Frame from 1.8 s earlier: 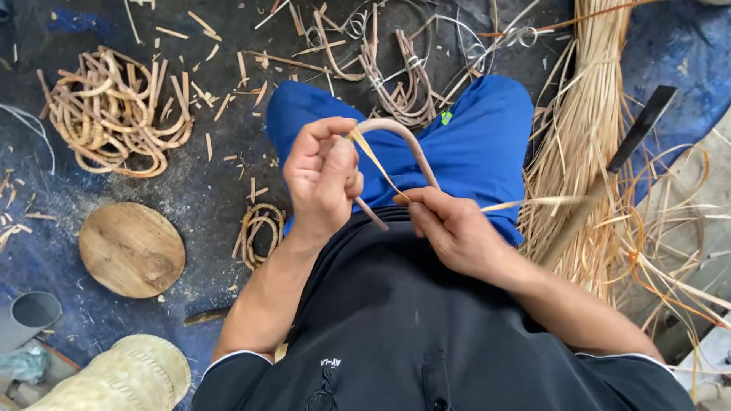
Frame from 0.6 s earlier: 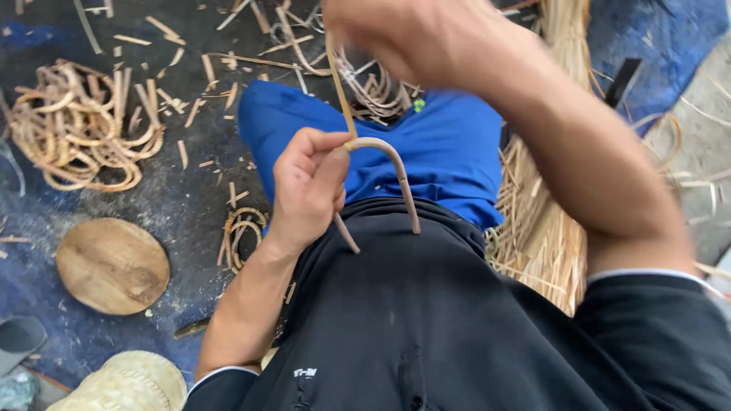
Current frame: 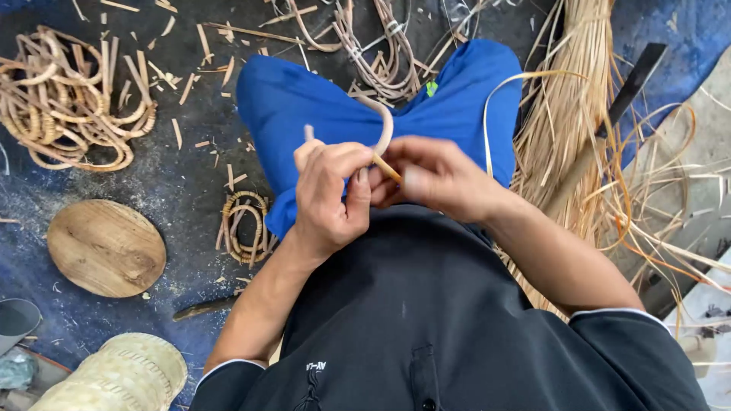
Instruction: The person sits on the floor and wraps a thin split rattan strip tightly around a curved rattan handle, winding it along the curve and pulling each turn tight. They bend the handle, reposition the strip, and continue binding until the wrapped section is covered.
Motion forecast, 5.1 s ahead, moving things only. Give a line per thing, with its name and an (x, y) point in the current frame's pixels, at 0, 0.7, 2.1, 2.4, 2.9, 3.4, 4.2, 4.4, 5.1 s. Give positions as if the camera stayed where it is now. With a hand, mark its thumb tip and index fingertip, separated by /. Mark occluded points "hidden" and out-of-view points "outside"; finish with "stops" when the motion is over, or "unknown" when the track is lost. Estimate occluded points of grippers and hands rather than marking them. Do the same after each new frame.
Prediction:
U-shaped rattan handle: (385, 135) (381, 142) (353, 137) (337, 121) (362, 144) (343, 127) (330, 124) (343, 116) (356, 140)
thin split rattan strip: (388, 170) (378, 166) (348, 155) (354, 152) (373, 117) (354, 154) (340, 123) (357, 141) (365, 125)
left hand: (361, 163)/(364, 153) (367, 163)/(367, 146) (332, 142)/(337, 136) (310, 138)/(316, 125) (340, 145)/(351, 138) (326, 137)/(326, 123) (327, 131)/(324, 117) (339, 125)/(339, 111) (341, 144)/(349, 134)
right hand: (389, 183)/(379, 177) (385, 167)/(369, 158) (390, 200)/(366, 177) (380, 191)/(371, 181) (382, 100)/(374, 94) (387, 208)/(367, 183) (358, 128)/(358, 116) (374, 182)/(369, 168) (370, 134)/(369, 113)

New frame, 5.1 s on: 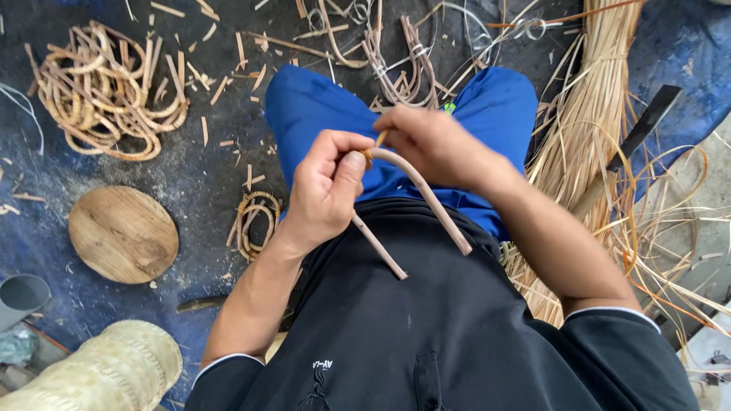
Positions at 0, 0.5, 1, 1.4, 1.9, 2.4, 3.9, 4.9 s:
U-shaped rattan handle: (372, 153) (369, 130) (375, 129) (359, 121) (366, 124) (368, 139) (388, 151) (359, 167)
thin split rattan strip: (380, 139) (379, 149) (380, 145) (364, 148) (381, 149) (375, 162) (398, 141) (380, 147)
left hand: (358, 155)/(366, 146) (349, 132)/(358, 126) (361, 132)/(366, 121) (342, 130)/(345, 114) (350, 125)/(357, 120) (356, 141)/(362, 129) (380, 152)/(383, 143) (368, 168)/(368, 159)
right hand: (385, 148)/(385, 128) (403, 161)/(400, 168) (397, 184)/(402, 174) (402, 184)/(398, 176) (407, 163)/(398, 170) (390, 192)/(396, 183) (401, 146)/(400, 141) (384, 144)/(382, 143)

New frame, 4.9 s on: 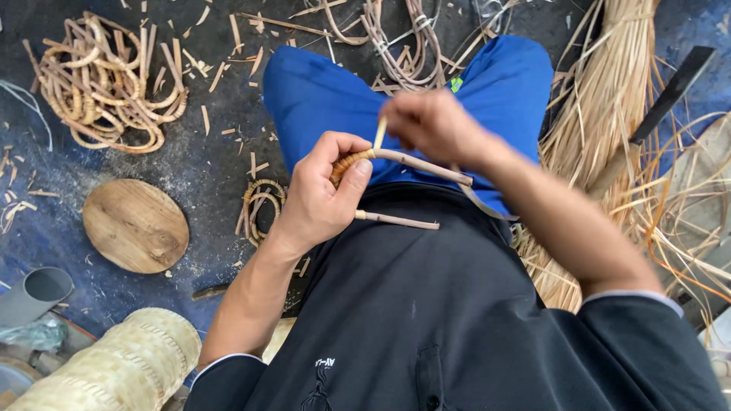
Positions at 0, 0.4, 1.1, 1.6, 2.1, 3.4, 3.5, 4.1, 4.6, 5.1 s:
U-shaped rattan handle: (354, 159) (359, 153) (360, 155) (370, 157) hidden (404, 147) (402, 151) (409, 160) (410, 169) (396, 158)
thin split rattan strip: (379, 134) (374, 170) (377, 167) (373, 157) (567, 97) (434, 110) (433, 115) (440, 124) (445, 148) (433, 130)
green-handled scissors: hidden hidden hidden hidden hidden (509, 271) (524, 278) (507, 210) (489, 198) (525, 223)
left hand: (363, 160)/(364, 150) (361, 152)/(370, 141) (367, 154)/(370, 139) (363, 161)/(368, 153) (399, 141)/(402, 134) (415, 145)/(409, 139) (415, 148)/(410, 141) (417, 158)/(414, 152) (417, 167)/(414, 164) (409, 158)/(408, 150)
right hand: (383, 131)/(381, 129) (389, 218)/(390, 206) (390, 205)/(396, 190) (390, 164)/(383, 158) (450, 159)/(457, 148) (500, 273)/(499, 282) (515, 294)/(509, 296) (505, 243)/(512, 221) (482, 219)/(494, 223) (521, 234)/(527, 242)

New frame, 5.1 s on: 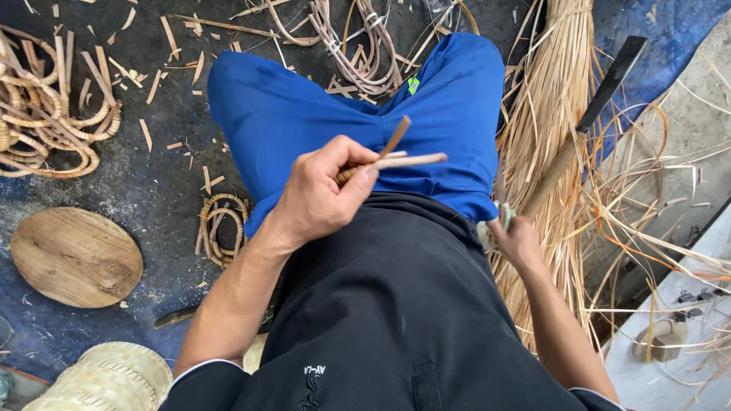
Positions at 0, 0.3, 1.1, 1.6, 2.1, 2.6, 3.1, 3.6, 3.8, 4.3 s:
U-shaped rattan handle: (360, 170) (395, 176) (393, 166) (395, 171) (393, 171) (387, 169) stops
thin split rattan strip: (394, 138) (443, 160) (435, 132) (419, 126) (413, 127) (424, 164) (416, 171) (414, 171) (412, 172) (405, 170)
green-handled scissors: (499, 212) (503, 207) (524, 180) stops
left hand: (373, 168)/(371, 160) (410, 177)/(407, 171) (399, 171)/(396, 162) (400, 174)/(409, 162) (396, 175)/(402, 169) (397, 171)/(398, 160) (400, 175)/(401, 164) (395, 175)/(399, 164) stops
right hand: (496, 223)/(503, 230) (474, 179)/(481, 152) (425, 137)/(419, 141) (410, 133)/(410, 145) (407, 144)/(408, 150) (451, 168)/(432, 161) (429, 177)/(426, 172) (430, 174)/(435, 176) (428, 176)/(433, 175) (413, 171)/(411, 159)

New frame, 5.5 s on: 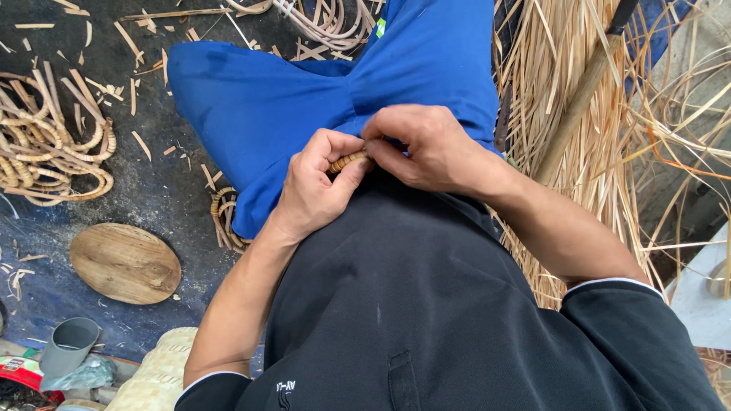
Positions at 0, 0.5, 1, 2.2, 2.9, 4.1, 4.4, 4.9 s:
right hand: (370, 146)/(370, 139) (384, 158)/(368, 153) (381, 149)/(386, 140) (377, 158)/(373, 138) (380, 153)/(377, 143) (383, 154)/(390, 152) (389, 169)/(383, 151) (387, 174)/(370, 155)

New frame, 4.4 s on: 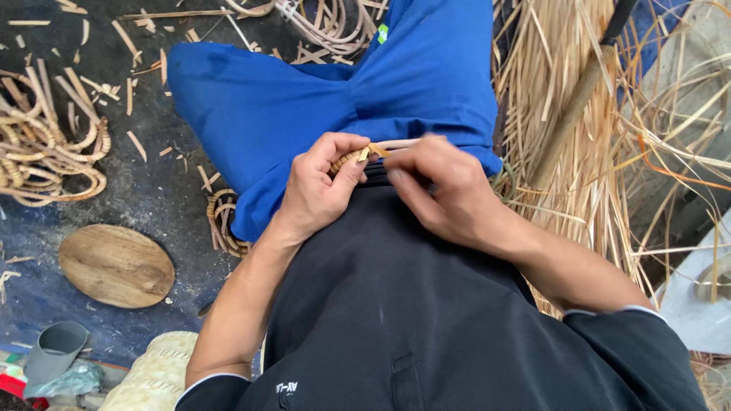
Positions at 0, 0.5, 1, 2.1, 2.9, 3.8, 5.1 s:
U-shaped rattan handle: (352, 156) (357, 159) (372, 169) (369, 174) (370, 173) (374, 207) (329, 202)
thin split rattan strip: (370, 151) (369, 152) (382, 161) (379, 175) (381, 169) (395, 192) (337, 164)
left hand: (363, 158)/(367, 142) (367, 159)/(368, 143) (379, 167)/(378, 153) (375, 180)/(377, 162) (383, 175)/(373, 162) (386, 216)/(375, 180) (354, 217)/(331, 202)
right hand: (394, 172)/(389, 155) (391, 177)/(374, 158) (389, 159)/(395, 151) (391, 161)/(402, 180) (390, 172)/(399, 182) (406, 203)/(412, 200) (361, 185)/(350, 176)

